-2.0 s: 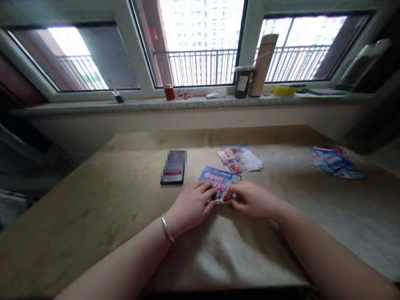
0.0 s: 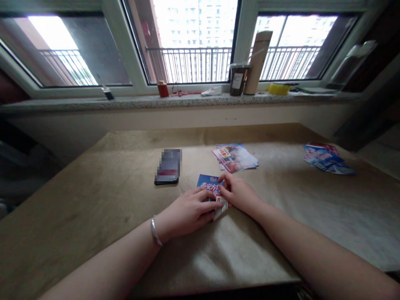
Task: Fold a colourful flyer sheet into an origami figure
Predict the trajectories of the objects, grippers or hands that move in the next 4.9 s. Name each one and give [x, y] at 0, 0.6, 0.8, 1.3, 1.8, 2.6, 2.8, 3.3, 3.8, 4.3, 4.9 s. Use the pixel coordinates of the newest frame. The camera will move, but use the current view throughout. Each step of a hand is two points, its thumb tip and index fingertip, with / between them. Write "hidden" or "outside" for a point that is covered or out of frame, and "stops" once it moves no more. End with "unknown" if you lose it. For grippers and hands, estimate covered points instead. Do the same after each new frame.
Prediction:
colourful flyer sheet: [214, 193] [213, 191] [211, 189] [215, 193] [213, 194] [213, 198] [214, 199] [212, 197] [209, 198] stops
left hand: [214, 215]/[224, 208] [212, 216]/[220, 201] [206, 204]/[208, 193] [203, 207]/[214, 199] [203, 205]/[211, 200] [202, 203]/[209, 201] [204, 205]/[211, 201] [201, 203]/[205, 204] [201, 203]/[206, 202] [201, 202]/[203, 204] [200, 202]/[198, 210]
right hand: [220, 187]/[218, 185] [226, 203]/[217, 201] [226, 198]/[217, 196] [229, 194]/[224, 197] [227, 195]/[217, 195] [225, 190]/[216, 190] [227, 191]/[220, 190] [225, 196]/[215, 188] [224, 199]/[211, 189] [222, 199]/[211, 189] [226, 190]/[219, 189]

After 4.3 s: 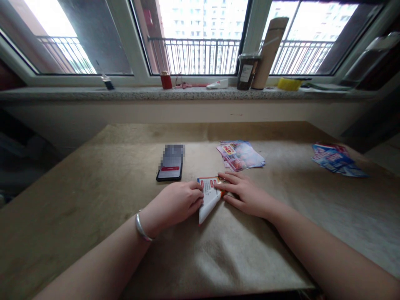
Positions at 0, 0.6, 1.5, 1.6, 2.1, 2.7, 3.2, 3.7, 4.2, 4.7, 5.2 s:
colourful flyer sheet: [209, 195] [210, 195] [210, 195] [210, 195] [212, 194] [212, 193] [213, 192] [213, 188] [213, 187] [214, 183] [214, 182]
left hand: [203, 200]/[205, 202] [203, 200]/[200, 207] [204, 202]/[207, 197] [204, 202]/[207, 197] [208, 199]/[209, 196] [207, 200]/[208, 196] [204, 202]/[207, 193] [210, 206]/[215, 204] [218, 213]/[217, 209] [207, 199]/[217, 193] [205, 197]/[215, 194]
right hand: [225, 197]/[213, 186] [229, 188]/[221, 186] [225, 186]/[217, 183] [225, 186]/[217, 183] [225, 186]/[218, 183] [223, 200]/[217, 202] [224, 198]/[219, 203] [226, 199]/[219, 205] [227, 199]/[220, 204] [229, 192]/[220, 195] [228, 191]/[219, 189]

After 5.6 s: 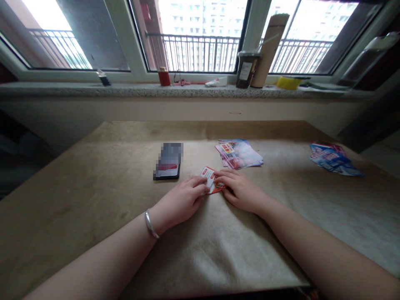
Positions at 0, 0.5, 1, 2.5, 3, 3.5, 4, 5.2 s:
colourful flyer sheet: [211, 181] [211, 183] [208, 183] [214, 187] [216, 200] [212, 197] stops
left hand: [201, 195]/[210, 193] [205, 195]/[206, 194] [204, 199]/[206, 193] [206, 206]/[214, 195] [204, 206]/[214, 204] [200, 199]/[209, 194] [196, 197]/[205, 194] [207, 198]/[205, 192]
right hand: [225, 190]/[214, 184] [226, 192]/[214, 187] [219, 191]/[209, 182] [232, 189]/[232, 195] [221, 184]/[217, 182] [221, 189]/[214, 188] [217, 189]/[210, 182] [217, 188]/[210, 180]

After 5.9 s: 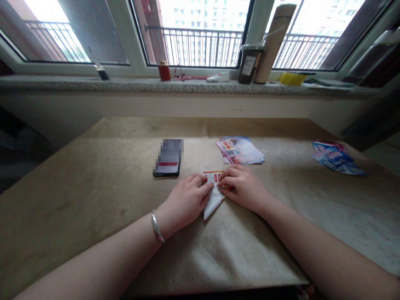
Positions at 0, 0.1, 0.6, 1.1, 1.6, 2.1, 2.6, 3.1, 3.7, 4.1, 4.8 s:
colourful flyer sheet: [214, 191] [214, 191] [216, 190] [217, 190] [218, 190] [218, 187] stops
left hand: [210, 195]/[214, 186] [210, 195]/[215, 186] [211, 195]/[215, 192] [214, 196]/[218, 197] [216, 197]/[219, 197] [217, 204]/[224, 197] stops
right hand: [221, 189]/[219, 188] [223, 189]/[221, 189] [226, 189]/[223, 189] [225, 189]/[219, 186] [224, 189]/[217, 183] [226, 190]/[227, 190] [229, 191]/[227, 188] [231, 188]/[229, 182] [233, 185]/[232, 181] [235, 194]/[228, 199] [241, 184]/[237, 187]

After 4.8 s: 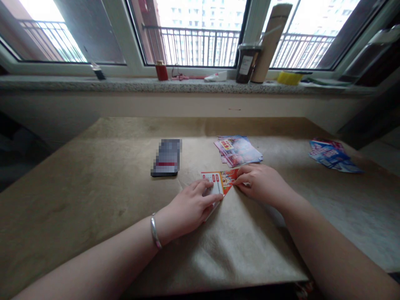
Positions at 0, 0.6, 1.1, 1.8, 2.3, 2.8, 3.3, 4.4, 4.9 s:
colourful flyer sheet: [217, 186] [218, 186] [218, 186] [218, 186] [217, 186] [216, 183] [215, 178] stops
left hand: [213, 204]/[223, 197] [213, 204]/[223, 198] [212, 204]/[223, 198] [212, 204]/[223, 197] [214, 204]/[223, 198] [209, 207]/[220, 199] [204, 188]/[213, 190] [210, 192]/[213, 191] [208, 191]/[207, 192]
right hand: [238, 183]/[234, 187] [241, 178]/[238, 180] [243, 176]/[240, 178] [248, 171]/[245, 172] [227, 192]/[225, 195] [229, 191]/[224, 192] [226, 189]/[220, 192] stops

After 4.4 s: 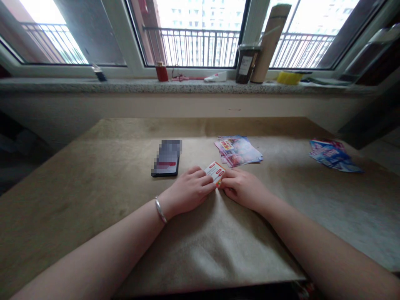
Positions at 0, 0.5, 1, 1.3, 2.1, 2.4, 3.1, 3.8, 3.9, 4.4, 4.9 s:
left hand: [210, 191]/[213, 190] [207, 189]/[206, 190] [202, 189]/[202, 190] [199, 189]/[201, 190] [188, 186]/[192, 193] [185, 186]/[188, 193] [184, 187]/[189, 191] [196, 192]/[209, 188] [196, 193]/[209, 188] [200, 194]/[213, 187] [199, 196]/[213, 187]
right hand: [225, 186]/[220, 191] [225, 186]/[220, 190] [226, 187]/[220, 190] [226, 187]/[219, 189] [228, 188]/[222, 191] [228, 188]/[222, 191] [228, 187]/[220, 188] [222, 185]/[214, 186] [224, 186]/[214, 186] [232, 186]/[218, 186] [242, 183]/[227, 186]

